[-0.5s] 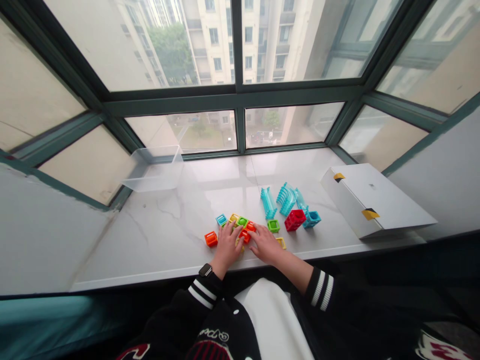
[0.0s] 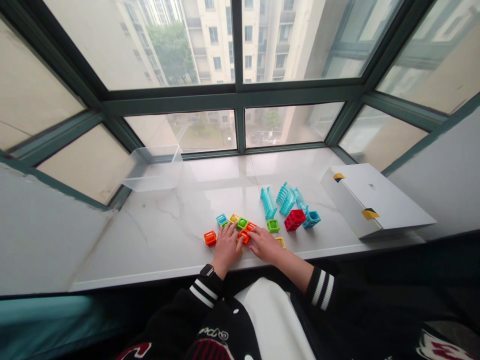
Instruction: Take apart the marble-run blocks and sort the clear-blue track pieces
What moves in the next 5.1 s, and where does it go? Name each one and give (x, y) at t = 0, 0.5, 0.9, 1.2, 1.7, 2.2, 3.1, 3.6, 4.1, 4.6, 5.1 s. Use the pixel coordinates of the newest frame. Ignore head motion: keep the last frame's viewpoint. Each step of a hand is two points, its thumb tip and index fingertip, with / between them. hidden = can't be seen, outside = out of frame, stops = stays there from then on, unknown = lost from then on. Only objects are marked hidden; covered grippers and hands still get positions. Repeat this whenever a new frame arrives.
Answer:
orange cube block: (251, 228) (250, 231) (250, 231) (253, 232) (254, 229) (254, 230) (254, 230) (262, 229) (300, 237) (303, 238) (299, 240)
left hand: (242, 238)/(242, 235) (239, 238)/(242, 227) (238, 239)/(243, 228) (238, 239)/(244, 229) (238, 239)/(242, 231) (239, 235)/(243, 229) (250, 229)/(249, 221) (261, 232)/(256, 226) (247, 229)/(247, 223) (220, 227)/(220, 224) (219, 229)/(219, 226)
right hand: (251, 247)/(246, 235) (253, 239)/(248, 225) (254, 236)/(251, 229) (256, 236)/(253, 229) (258, 235)/(253, 223) (260, 237)/(257, 225) (257, 237)/(257, 224) (259, 236)/(262, 216) (296, 244)/(300, 225) (298, 244)/(301, 231) (294, 246)/(296, 232)

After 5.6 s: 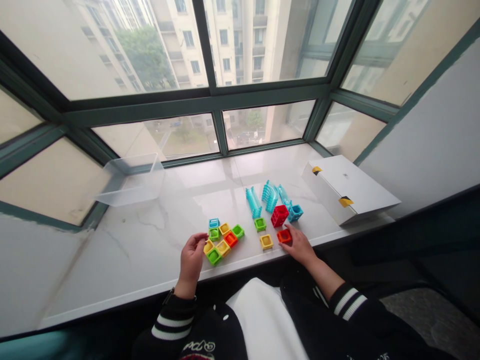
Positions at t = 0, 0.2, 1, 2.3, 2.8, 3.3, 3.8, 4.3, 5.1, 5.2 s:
green cube block: (238, 231) (238, 231) (238, 231) (235, 235) (234, 231) (241, 215) (249, 221) (246, 226) (255, 220) (260, 216)
left hand: (204, 239)/(206, 236) (205, 239)/(206, 237) (204, 240)/(205, 237) (230, 240)/(229, 227) (225, 240)/(228, 227) (225, 239)/(228, 227) (224, 239)/(228, 229) (242, 231)/(239, 224) (248, 224)/(251, 220) (249, 225)/(250, 220)
right hand: (281, 242)/(284, 226) (282, 242)/(284, 226) (285, 242)/(286, 227) (239, 247)/(237, 240) (243, 236)/(239, 234) (247, 222)/(248, 216) (253, 229)/(256, 209) (248, 234)/(249, 215) (259, 224)/(253, 216) (263, 221)/(259, 212)

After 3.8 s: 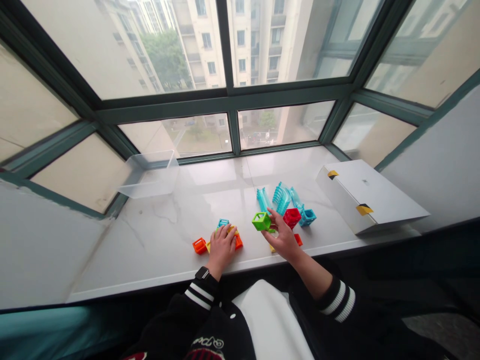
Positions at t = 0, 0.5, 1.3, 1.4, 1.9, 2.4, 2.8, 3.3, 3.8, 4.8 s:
green cube block: (262, 221) (258, 226) (266, 221) (273, 217) (272, 220) (269, 221) stops
left hand: (234, 237)/(237, 228) (253, 231)/(249, 224) (258, 225)/(261, 221) (259, 226)/(260, 221) (270, 232)/(264, 221) (271, 232)/(266, 222) (271, 231)/(267, 222) (270, 232)/(267, 221) (270, 232)/(267, 221) (204, 231)/(202, 224)
right hand: (263, 230)/(268, 210) (258, 235)/(260, 216) (269, 226)/(264, 217) (274, 223)/(270, 213) (276, 225)/(273, 218) stops

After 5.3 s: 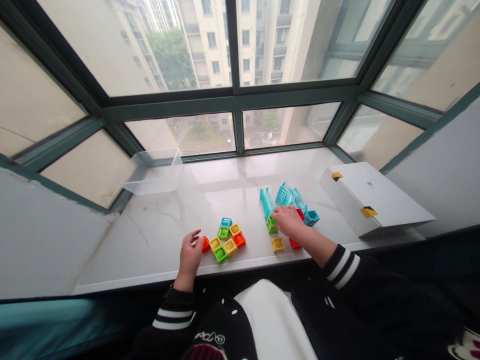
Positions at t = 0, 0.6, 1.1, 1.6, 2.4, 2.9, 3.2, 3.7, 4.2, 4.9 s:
orange cube block: (239, 240) (239, 240) (239, 240) (241, 239) (244, 238) (255, 227) (255, 230) (254, 230) (262, 231) (304, 236)
orange cube block: (205, 244) (204, 243) (202, 243) (211, 235) stops
left hand: (202, 238)/(200, 232) (211, 240)/(209, 232) (231, 239)/(227, 227) (237, 238)/(235, 226) (236, 237)/(240, 228) (235, 237)/(237, 237) (238, 236)/(237, 225) (253, 235)/(249, 224) (262, 236)/(259, 228) (269, 230)/(275, 233)
right hand: (276, 226)/(275, 221) (267, 231)/(264, 225) (249, 254)/(241, 239) (248, 253)/(243, 240) (253, 241)/(252, 243) (263, 234)/(264, 233) (263, 234)/(265, 233) (261, 236)/(258, 225) (262, 240)/(260, 220) (300, 245)/(303, 225)

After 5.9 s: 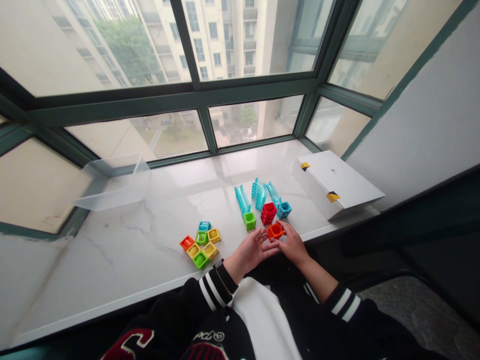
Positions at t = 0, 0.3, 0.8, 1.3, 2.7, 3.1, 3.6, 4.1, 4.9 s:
orange cube block: (276, 230) (275, 230) (275, 230) (274, 229) (265, 233) stops
yellow cube block: (214, 235) (214, 235) (214, 235) (214, 235) (214, 235) (216, 236) (213, 228) (227, 222) (227, 236)
left hand: (262, 227)/(269, 230) (262, 227)/(270, 230) (262, 228)/(270, 231) (262, 228)/(270, 230) (203, 242)/(205, 231) (210, 240)/(213, 228) (209, 240)/(211, 227) (213, 235)/(211, 224) (229, 246)/(223, 233)
right hand: (274, 237)/(276, 221) (274, 237)/(275, 221) (274, 237)/(275, 221) (273, 236)/(275, 221) (227, 246)/(218, 237) (221, 247)/(215, 239) (222, 237)/(219, 230) (233, 230)/(234, 225) (231, 242)/(226, 226)

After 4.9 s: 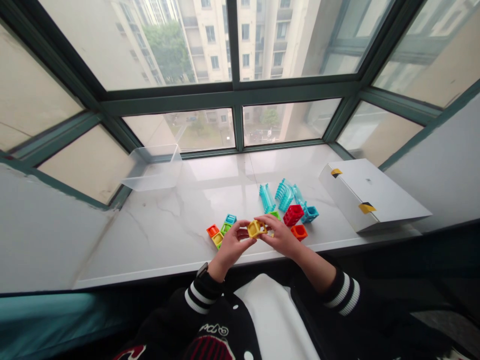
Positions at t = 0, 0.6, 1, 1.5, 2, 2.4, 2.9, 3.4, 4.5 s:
yellow cube block: (254, 229) (278, 223) (282, 231) (279, 235) (279, 235) (279, 235) (278, 236) stops
left hand: (256, 239)/(249, 226) (270, 248)/(268, 230) (279, 252)/(275, 234) (278, 247)/(274, 236) (277, 246)/(275, 236) (278, 245)/(275, 235) (278, 245)/(277, 235) (281, 245)/(276, 235) (219, 226)/(220, 221)
right hand: (258, 234)/(254, 219) (284, 230)/(281, 217) (288, 237)/(284, 223) (283, 240)/(278, 229) (280, 241)/(277, 231) (279, 241)/(275, 232) (279, 241)/(275, 231) (280, 240)/(275, 232) (266, 235)/(261, 228)

